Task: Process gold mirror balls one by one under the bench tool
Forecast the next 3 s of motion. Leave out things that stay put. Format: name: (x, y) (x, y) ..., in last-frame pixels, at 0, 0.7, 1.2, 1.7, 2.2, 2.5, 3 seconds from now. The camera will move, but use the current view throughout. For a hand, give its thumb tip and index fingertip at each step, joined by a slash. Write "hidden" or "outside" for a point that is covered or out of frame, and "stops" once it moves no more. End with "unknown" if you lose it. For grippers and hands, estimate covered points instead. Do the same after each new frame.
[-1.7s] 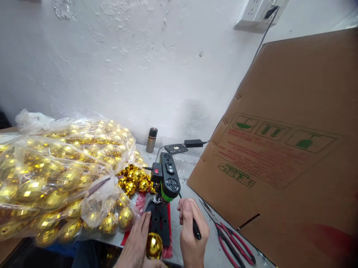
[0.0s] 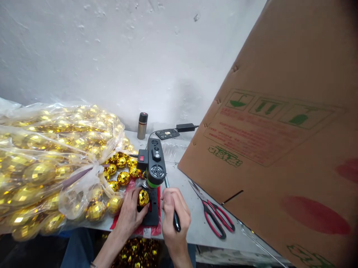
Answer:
gold mirror ball: (143, 198) (148, 198) (147, 197) (147, 197) (145, 196) (145, 201) (138, 221)
left hand: (145, 202)/(143, 189) (151, 206)/(149, 194) (150, 208)/(149, 196) (150, 208)/(150, 197) (150, 209)/(151, 194) (150, 215)/(149, 196) (124, 181)/(130, 172)
right hand: (169, 196)/(161, 207) (170, 196)/(161, 206) (168, 205)/(158, 216) (168, 206)/(158, 216) (168, 209)/(157, 220) (173, 187)/(164, 205) (170, 194)/(160, 209)

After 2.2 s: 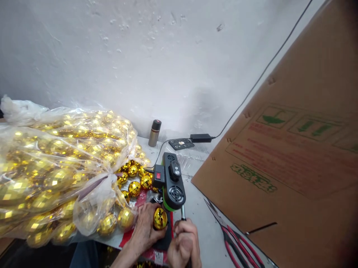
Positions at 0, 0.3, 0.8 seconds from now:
gold mirror ball: (160, 218) (158, 224) (155, 253)
drill press lever with black grip: (185, 238) (203, 237) (196, 242)
left hand: (160, 228)/(162, 211) (160, 236)/(159, 213) (133, 192)/(140, 182)
right hand: (188, 240)/(174, 251) (197, 217)/(186, 237) (193, 225)/(181, 242)

